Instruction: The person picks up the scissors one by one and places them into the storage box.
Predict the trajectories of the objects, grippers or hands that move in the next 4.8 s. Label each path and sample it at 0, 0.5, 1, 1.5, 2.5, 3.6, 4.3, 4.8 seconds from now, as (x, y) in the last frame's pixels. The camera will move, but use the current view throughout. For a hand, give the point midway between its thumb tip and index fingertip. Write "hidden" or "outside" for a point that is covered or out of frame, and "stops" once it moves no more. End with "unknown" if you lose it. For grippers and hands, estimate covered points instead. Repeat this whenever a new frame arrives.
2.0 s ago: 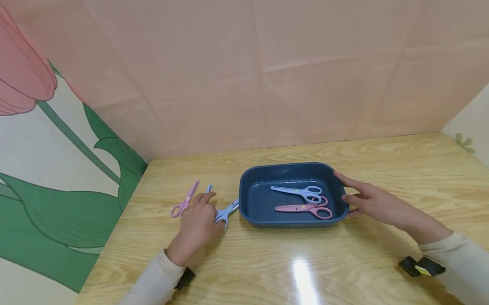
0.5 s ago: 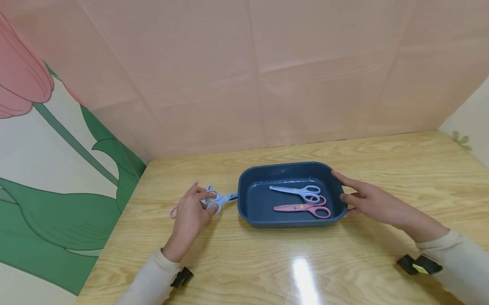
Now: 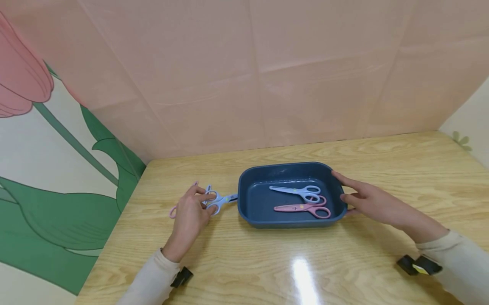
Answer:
light blue scissors: (222, 201) (223, 200) (223, 201) (223, 202) (219, 197) (212, 189) (213, 186) (219, 183)
left hand: (225, 202) (224, 203) (226, 204) (226, 206) (223, 201) (213, 195) (213, 191) (217, 190)

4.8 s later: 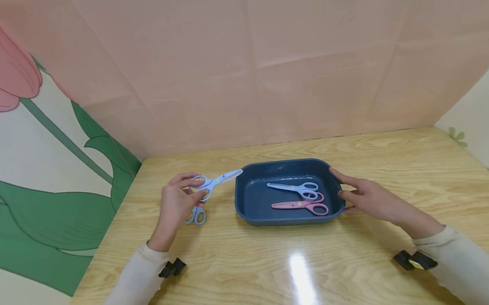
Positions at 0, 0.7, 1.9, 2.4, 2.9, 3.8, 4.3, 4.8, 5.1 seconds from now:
light blue scissors: (215, 181) (234, 181) (254, 194) (261, 197) (267, 205) (272, 207) (274, 207) (275, 207) (276, 210)
left hand: (214, 188) (233, 185) (253, 196) (261, 198) (267, 205) (270, 209) (271, 208) stops

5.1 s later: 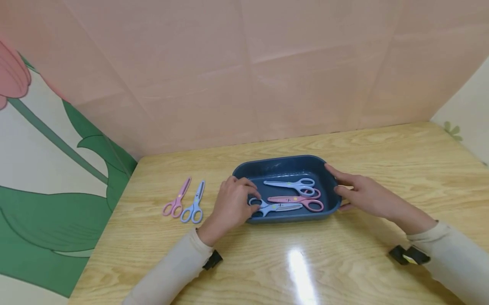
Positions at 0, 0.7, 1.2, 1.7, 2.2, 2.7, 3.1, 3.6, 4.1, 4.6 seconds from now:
light blue scissors: (196, 203) (196, 203) (196, 203) (196, 203) (198, 202) (199, 202) (205, 202) (211, 206) stops
left hand: (269, 204) (228, 178) (206, 184) (203, 200) (201, 213) (202, 216) (205, 217) (208, 214) (211, 214) (212, 211)

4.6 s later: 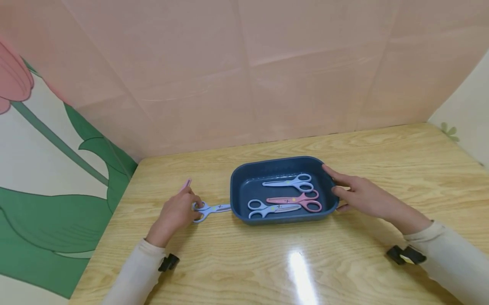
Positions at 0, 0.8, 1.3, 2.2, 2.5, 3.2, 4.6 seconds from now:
light blue scissors: (211, 209) (211, 204) (211, 202) (211, 201) (211, 200) (211, 201) (210, 197)
left hand: (211, 212) (210, 205) (210, 202) (211, 201) (211, 200) (211, 201) (208, 199)

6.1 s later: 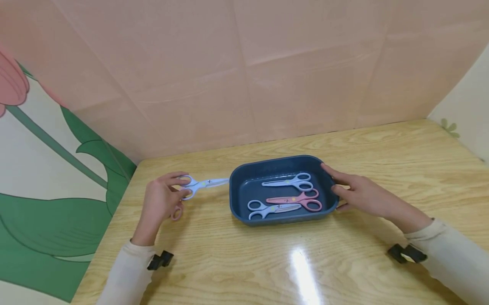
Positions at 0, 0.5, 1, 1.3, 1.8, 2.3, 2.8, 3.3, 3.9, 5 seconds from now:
light blue scissors: (202, 185) (201, 183) (204, 184) (211, 183) (220, 181) (230, 179) (240, 176) (248, 179) (256, 185) (265, 189)
left hand: (200, 185) (199, 184) (202, 185) (209, 185) (218, 183) (228, 181) (238, 178) (246, 180) (254, 185) (263, 188)

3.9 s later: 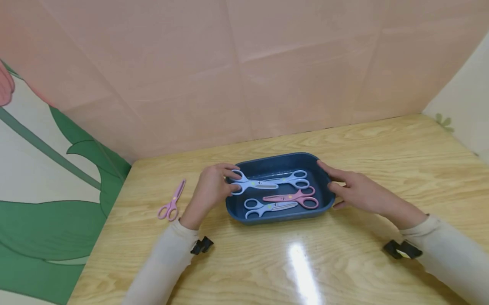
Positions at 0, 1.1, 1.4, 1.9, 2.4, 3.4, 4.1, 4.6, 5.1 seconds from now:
light blue scissors: (252, 184) (261, 187) (264, 186) (267, 186) (270, 187) (271, 193) stops
left hand: (250, 184) (260, 187) (261, 187) (262, 185) (265, 186) (267, 195) (266, 198) (260, 183) (235, 179)

